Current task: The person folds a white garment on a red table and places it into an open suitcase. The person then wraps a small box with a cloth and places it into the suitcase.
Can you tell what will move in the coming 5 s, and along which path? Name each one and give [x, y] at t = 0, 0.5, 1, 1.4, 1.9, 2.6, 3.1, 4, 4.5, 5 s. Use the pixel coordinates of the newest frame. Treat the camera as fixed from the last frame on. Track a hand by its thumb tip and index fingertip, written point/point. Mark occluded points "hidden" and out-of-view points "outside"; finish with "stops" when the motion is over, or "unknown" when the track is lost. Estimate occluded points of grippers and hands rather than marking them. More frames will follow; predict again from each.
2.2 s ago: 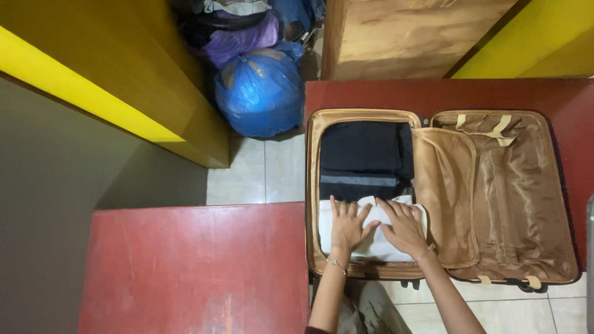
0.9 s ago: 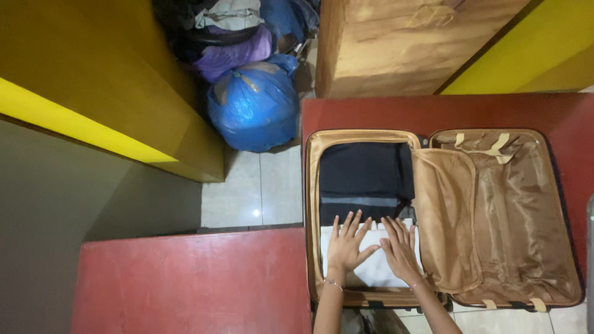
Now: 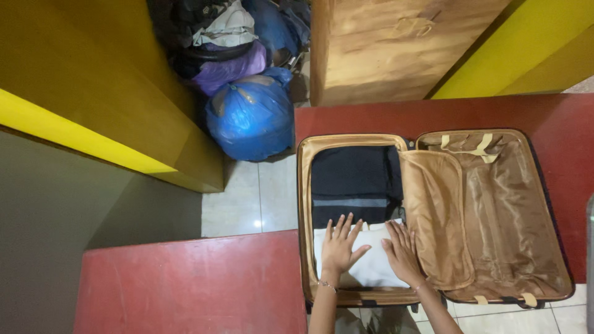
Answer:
folded white garment: [364, 254] [364, 262] [362, 261] [369, 260] [367, 261] [373, 250] [376, 253] [372, 253] [374, 249] [374, 249]
left hand: [371, 246]/[361, 219] [360, 237]/[351, 220] [362, 236]/[345, 221] [363, 247]/[340, 227] [362, 246]/[344, 225] [372, 248]/[359, 225] [372, 253]/[367, 229] [354, 253]/[365, 232] [346, 276]/[331, 256] outside/[338, 323]
right hand: [384, 242]/[389, 222] [459, 250]/[482, 229] [457, 250]/[472, 235] [378, 262]/[382, 229] [377, 258]/[385, 228] [380, 247]/[389, 223] [375, 252]/[381, 228] [391, 250]/[393, 228] [388, 284]/[393, 256] [401, 310]/[398, 280]

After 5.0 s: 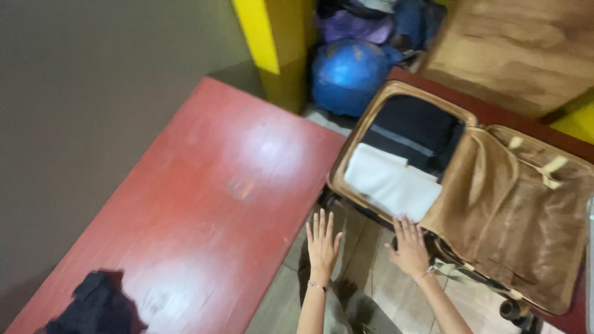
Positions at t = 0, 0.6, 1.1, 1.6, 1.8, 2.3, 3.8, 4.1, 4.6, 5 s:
light purple cloth: hidden hidden outside outside outside outside [223, 283] [212, 277] [194, 274] [200, 255]
green and white toothpaste box: hidden hidden outside outside outside outside [198, 278] [179, 303] outside outside
left hand: [340, 231]/[330, 212] [264, 291]/[244, 280] outside outside outside outside [201, 294]/[211, 278] [191, 294]/[176, 298] [180, 289]/[173, 296] [186, 262]/[198, 254]
right hand: [387, 244]/[397, 216] [337, 257]/[340, 225] [280, 304]/[267, 274] outside outside outside [232, 263]/[231, 266] [223, 245]/[221, 229] [215, 250]/[217, 240] [209, 246]/[203, 230]

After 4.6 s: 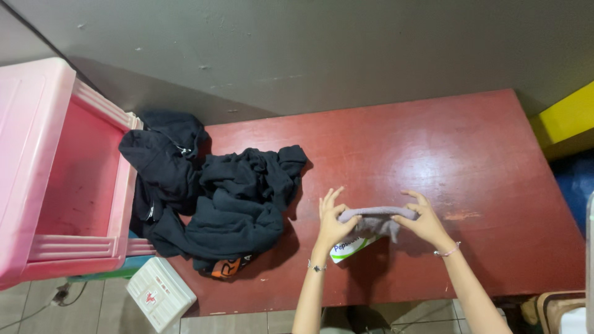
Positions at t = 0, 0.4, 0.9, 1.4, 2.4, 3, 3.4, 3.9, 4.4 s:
light purple cloth: [376, 221] [389, 214] [375, 219] [384, 189] [358, 169] [356, 169] [368, 143] [360, 150] [360, 158]
green and white toothpaste box: [353, 247] [353, 247] [357, 229] [367, 205] [349, 156] [340, 157] [358, 162] [352, 163] [344, 155]
left hand: [357, 218]/[348, 217] [380, 208]/[384, 209] [355, 247]/[351, 227] [375, 219]/[362, 197] [345, 173]/[344, 160] [336, 171]/[337, 157] [355, 174]/[354, 161] [348, 175]/[349, 162] [342, 167]/[341, 154]
right hand: [394, 219]/[399, 214] [389, 211]/[391, 195] [362, 249]/[365, 237] [380, 208]/[382, 194] [358, 184]/[354, 166] [355, 188]/[356, 167] [363, 154]/[369, 135] [355, 165]/[360, 144] [356, 168]/[358, 147]

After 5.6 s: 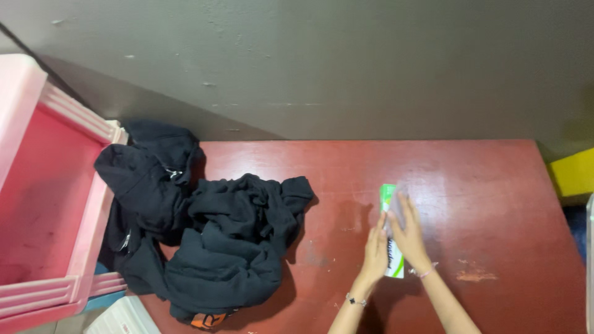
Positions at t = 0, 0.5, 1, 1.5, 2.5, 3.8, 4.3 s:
light purple cloth: [398, 206] [383, 209] [411, 202] [392, 228] [375, 260] [389, 249] [381, 285]
green and white toothpaste box: [392, 232] [377, 216] [397, 235] [387, 244] [374, 282] [385, 294] [372, 284]
left hand: [383, 229]/[383, 212] [367, 216]/[368, 199] [389, 235]/[390, 217] [375, 244]/[374, 224] [359, 283]/[361, 258] [373, 294]/[372, 267] [362, 291]/[363, 264]
right hand: [390, 215]/[400, 194] [378, 226]/[387, 201] [407, 206]/[410, 192] [384, 249]/[386, 221] [370, 283]/[370, 253] [382, 266]/[392, 236] [376, 303]/[384, 272]

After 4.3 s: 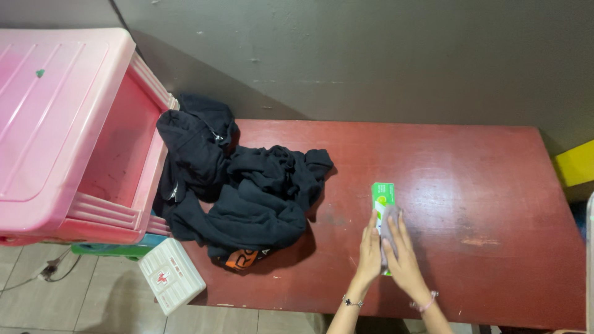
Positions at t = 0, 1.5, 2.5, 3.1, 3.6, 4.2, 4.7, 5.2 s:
light purple cloth: [390, 227] [397, 200] [380, 222] [390, 227] [396, 229] [404, 228] [417, 204] [427, 203]
green and white toothpaste box: [382, 226] [388, 233] [375, 222] [385, 228] [391, 223] [394, 229] [409, 236] [415, 235]
left hand: [374, 230]/[375, 213] [379, 229]/[381, 213] [365, 226]/[367, 209] [379, 231]/[378, 214] [382, 225]/[381, 208] [386, 228]/[384, 212] [404, 235]/[402, 218] [410, 234]/[405, 216]
right hand: [386, 241]/[392, 217] [386, 220]/[389, 196] [377, 241]/[376, 218] [388, 248]/[387, 225] [396, 256]/[392, 233] [401, 235]/[406, 214] [408, 223]/[411, 200] [417, 216]/[426, 194]

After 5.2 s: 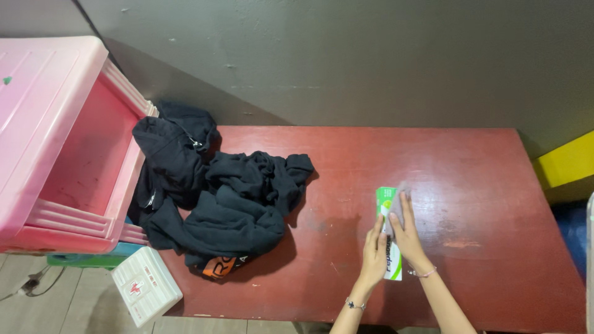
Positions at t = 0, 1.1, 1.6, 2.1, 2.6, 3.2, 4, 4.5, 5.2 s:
light purple cloth: [400, 201] [401, 211] [388, 210] [379, 227] [392, 196] [379, 221] [407, 217] [405, 215] [376, 204]
green and white toothpaste box: [389, 234] [390, 236] [381, 235] [373, 222] [385, 229] [370, 215] [392, 228] [393, 229] [380, 236]
left hand: [383, 233]/[380, 215] [391, 240]/[379, 219] [370, 238]/[371, 219] [362, 227]/[364, 210] [378, 229]/[376, 211] [363, 220]/[362, 201] [381, 226]/[380, 208] [391, 237]/[382, 217] [365, 235]/[367, 222]
right hand: [391, 214]/[399, 193] [393, 216]/[402, 196] [379, 226]/[380, 204] [376, 248]/[372, 226] [386, 214]/[387, 191] [377, 242]/[375, 218] [409, 214]/[392, 214] [398, 211]/[406, 200] [375, 217]/[373, 199]

